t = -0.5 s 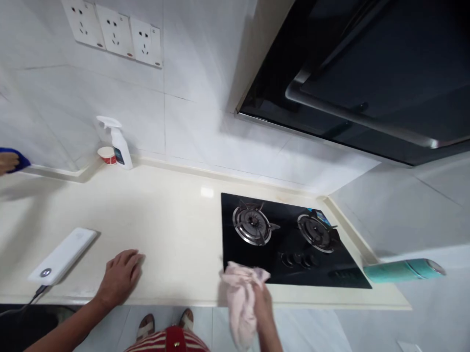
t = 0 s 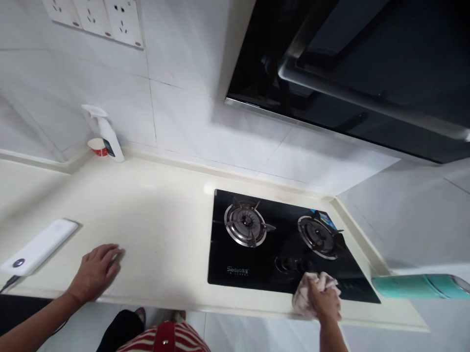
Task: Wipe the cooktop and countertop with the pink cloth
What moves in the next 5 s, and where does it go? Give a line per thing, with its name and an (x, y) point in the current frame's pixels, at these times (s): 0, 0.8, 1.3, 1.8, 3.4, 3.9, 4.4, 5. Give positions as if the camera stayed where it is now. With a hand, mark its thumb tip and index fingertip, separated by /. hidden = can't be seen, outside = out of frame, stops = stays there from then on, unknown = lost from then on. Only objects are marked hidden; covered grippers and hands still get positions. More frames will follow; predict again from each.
pink cloth: (240, 288) (260, 270) (235, 271) hidden hidden (250, 192) (215, 186) (178, 239)

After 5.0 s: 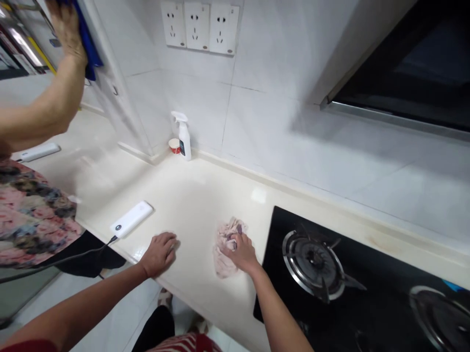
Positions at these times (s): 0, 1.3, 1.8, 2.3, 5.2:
pink cloth: (228, 247) outside outside outside (182, 305)
left hand: (172, 251)/(178, 244) (179, 272)/(188, 267) outside outside (143, 290)/(137, 305)
right hand: (223, 247)/(229, 241) outside unknown

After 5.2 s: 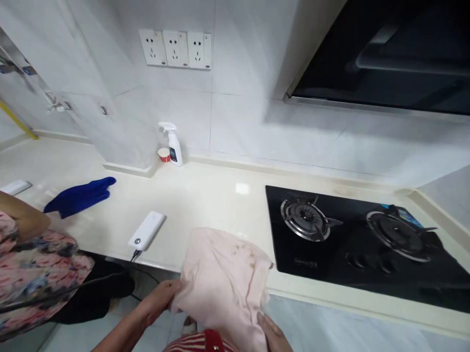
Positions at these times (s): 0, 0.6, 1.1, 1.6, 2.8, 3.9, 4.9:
pink cloth: (224, 284) (259, 257) (256, 277) (233, 222) (233, 236) (203, 229) (247, 227)
left hand: (189, 281)/(184, 299) (166, 211)/(172, 219) (133, 213)/(147, 202) (200, 184)/(191, 192) (192, 244)/(193, 234) (182, 249)/(181, 235) (186, 247)/(184, 237)

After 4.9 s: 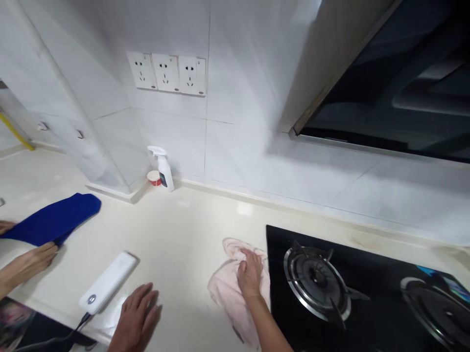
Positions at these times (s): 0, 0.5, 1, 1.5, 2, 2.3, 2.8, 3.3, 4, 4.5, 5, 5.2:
pink cloth: (239, 286) (274, 234) (266, 259) (255, 290) outside outside outside outside (243, 305) (234, 230) (178, 229) (172, 249)
left hand: (155, 310)/(156, 295) (155, 309)/(155, 295) (154, 308)/(155, 294) (153, 305)/(155, 292) (155, 303)/(156, 290) (157, 305)/(158, 292) (156, 309)/(159, 296) (145, 322)/(153, 310) (110, 349)/(119, 333) unknown
right hand: (247, 261)/(242, 250) (274, 219)/(279, 214) unknown

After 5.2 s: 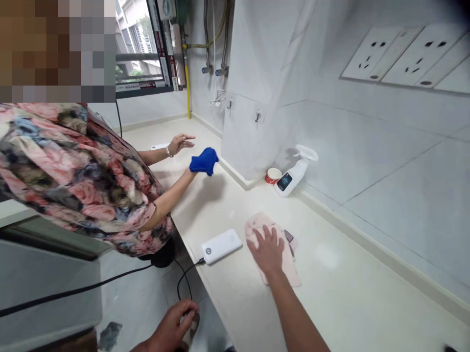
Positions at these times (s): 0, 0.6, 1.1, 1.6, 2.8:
pink cloth: (273, 249) (232, 301) outside outside outside
left hand: (197, 311)/(197, 318) (180, 319)/(182, 322) (208, 341)/(206, 341) (206, 339)/(205, 341) (251, 324)/(250, 322)
right hand: (251, 241)/(255, 231) (203, 297)/(208, 277) (277, 343)/(287, 332) outside outside

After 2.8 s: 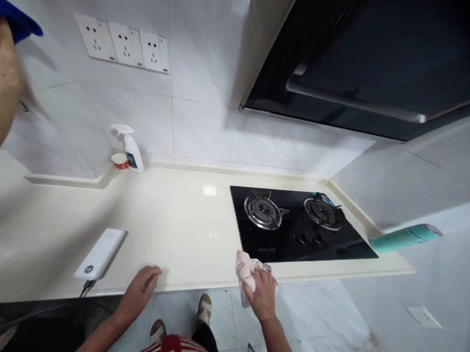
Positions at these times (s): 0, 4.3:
pink cloth: (252, 274) (299, 230)
left hand: (158, 277)/(161, 276) (165, 252)/(163, 246)
right hand: (246, 283)/(248, 275) (292, 225)/(285, 222)

